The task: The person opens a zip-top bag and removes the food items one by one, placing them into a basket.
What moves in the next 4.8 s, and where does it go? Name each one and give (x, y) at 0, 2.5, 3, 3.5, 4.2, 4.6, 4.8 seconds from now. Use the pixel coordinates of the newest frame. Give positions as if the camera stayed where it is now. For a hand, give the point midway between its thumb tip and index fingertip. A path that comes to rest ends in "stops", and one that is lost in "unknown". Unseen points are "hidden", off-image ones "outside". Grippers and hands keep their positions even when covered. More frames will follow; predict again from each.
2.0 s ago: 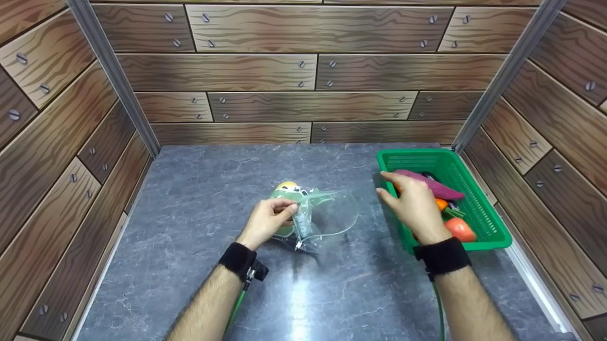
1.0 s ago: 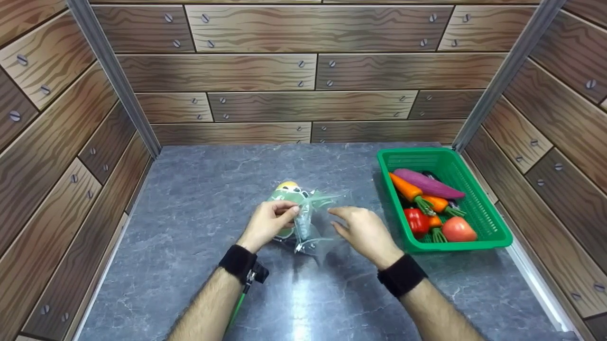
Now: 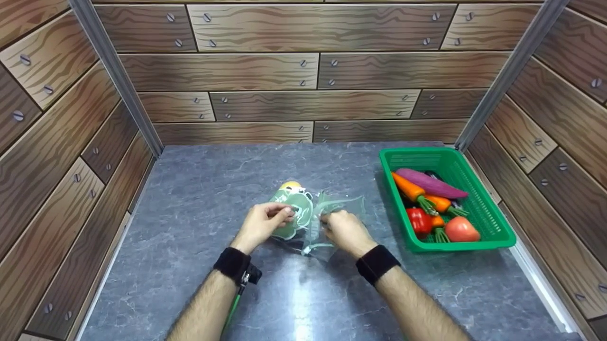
clear zip-top bag with green dinosaur print: (309, 222) (308, 239) (301, 235) (297, 230) stops
dark purple eggplant: hidden (302, 250) (313, 240) (358, 221) (392, 200) (424, 185) (436, 185)
yellow-pink peach: (291, 189) (287, 202) (275, 199) (268, 198) stops
left hand: (301, 213) (287, 232) (275, 228) (270, 230) (275, 237) stops
right hand: (333, 232) (316, 236) (334, 243) (365, 225) (410, 208) (440, 195) (450, 196)

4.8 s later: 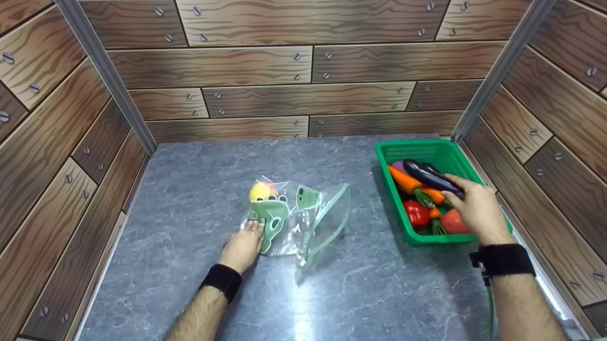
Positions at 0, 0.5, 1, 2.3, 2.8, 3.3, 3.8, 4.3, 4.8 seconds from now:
clear zip-top bag with green dinosaur print: (294, 224) (294, 223) (295, 224) (296, 250) (293, 252) (296, 249) (305, 245) (311, 246) (312, 248)
dark purple eggplant: (432, 178) (446, 191) (450, 203) stops
yellow-pink peach: (264, 194) (264, 194) (264, 194) (263, 218) (263, 215) (266, 220) (274, 224) (283, 229) (292, 232)
left hand: (274, 233) (274, 233) (274, 236) (268, 236) (271, 216) (268, 217) (273, 223) (280, 228) (285, 233)
right hand: (446, 188) (459, 199) (461, 208) (363, 241) (353, 245) (345, 254) (333, 242) (327, 244) (314, 235)

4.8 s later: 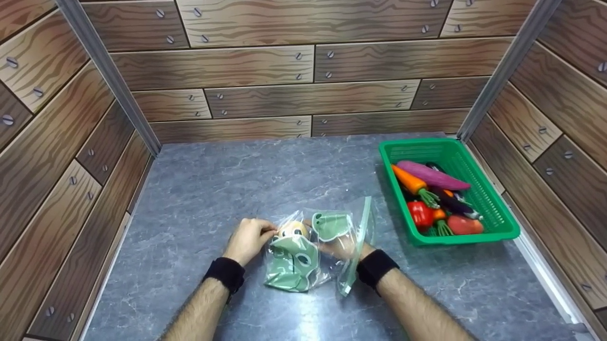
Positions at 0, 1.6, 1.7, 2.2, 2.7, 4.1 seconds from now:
clear zip-top bag with green dinosaur print: (315, 249) (310, 249) (308, 247) (291, 232) (277, 222) (236, 208)
yellow-pink peach: (294, 233) (317, 231) (318, 231) (345, 210) (381, 194) (435, 222)
left hand: (287, 234) (277, 226) (274, 224) (258, 217) (241, 213) (201, 204)
right hand: (317, 236) (329, 236) (331, 235) (354, 214) (389, 196) (441, 203)

